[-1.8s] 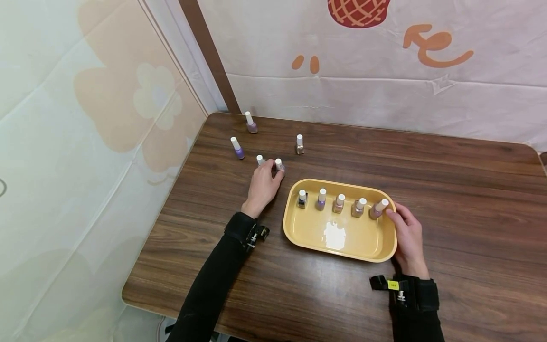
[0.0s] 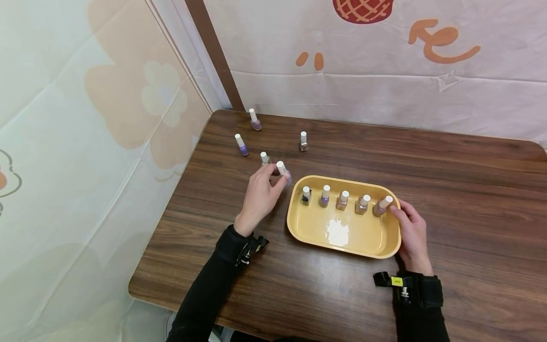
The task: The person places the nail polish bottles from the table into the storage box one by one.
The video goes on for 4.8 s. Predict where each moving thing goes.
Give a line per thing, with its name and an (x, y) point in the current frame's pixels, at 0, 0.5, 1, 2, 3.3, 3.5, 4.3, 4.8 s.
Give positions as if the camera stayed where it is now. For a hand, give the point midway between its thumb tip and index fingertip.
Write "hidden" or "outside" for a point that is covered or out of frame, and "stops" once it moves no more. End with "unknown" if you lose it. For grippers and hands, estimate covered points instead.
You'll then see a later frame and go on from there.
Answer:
pale blue nail polish bottle with white cap: (285, 172) (287, 178) (291, 185) (295, 197) (295, 204) (295, 205) (297, 211) (298, 213)
left hand: (275, 174) (278, 180) (281, 187) (286, 198) (286, 205) (285, 206) (287, 211) (288, 213)

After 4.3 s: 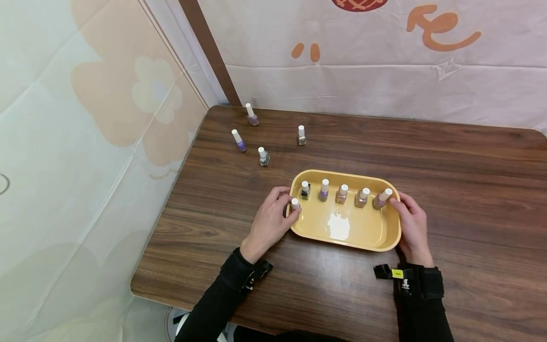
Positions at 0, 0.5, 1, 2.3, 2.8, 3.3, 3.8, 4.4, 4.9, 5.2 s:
left hand: (285, 207) (287, 208) (288, 209) (289, 211) (288, 211) (287, 207) (270, 192) (255, 171) (249, 158) (250, 156)

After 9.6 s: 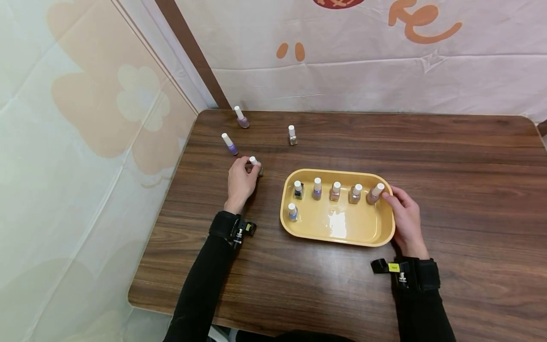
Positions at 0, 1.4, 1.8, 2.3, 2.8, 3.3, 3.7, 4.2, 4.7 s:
silver glitter nail polish bottle with white cap: (256, 165) (264, 167) (267, 167) (271, 168) (276, 170) (281, 172) (285, 173) (291, 178) (297, 185)
left hand: (246, 163) (254, 164) (257, 163) (261, 165) (266, 167) (272, 169) (275, 171) (280, 176) (287, 181)

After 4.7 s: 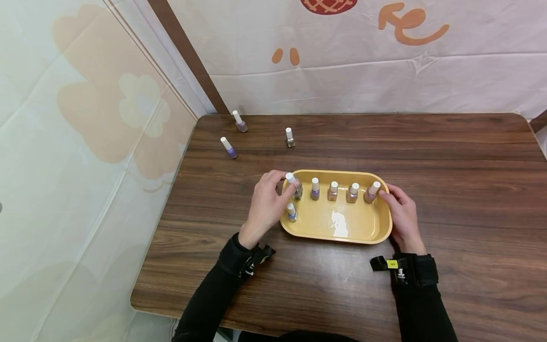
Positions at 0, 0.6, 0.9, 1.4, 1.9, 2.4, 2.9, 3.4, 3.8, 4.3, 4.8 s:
silver glitter nail polish bottle with white cap: (294, 184) (302, 191) (305, 194) (309, 198) (312, 201) (312, 204) (314, 206) (315, 208) stops
left hand: (284, 181) (292, 189) (295, 192) (298, 195) (302, 200) (303, 202) (304, 204) stops

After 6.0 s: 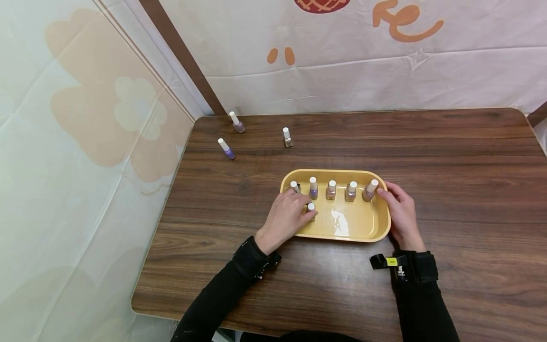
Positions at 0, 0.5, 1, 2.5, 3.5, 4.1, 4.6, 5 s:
left hand: (301, 209) (302, 210) (301, 209) (302, 210) (279, 183) (244, 166) (226, 161) (218, 157)

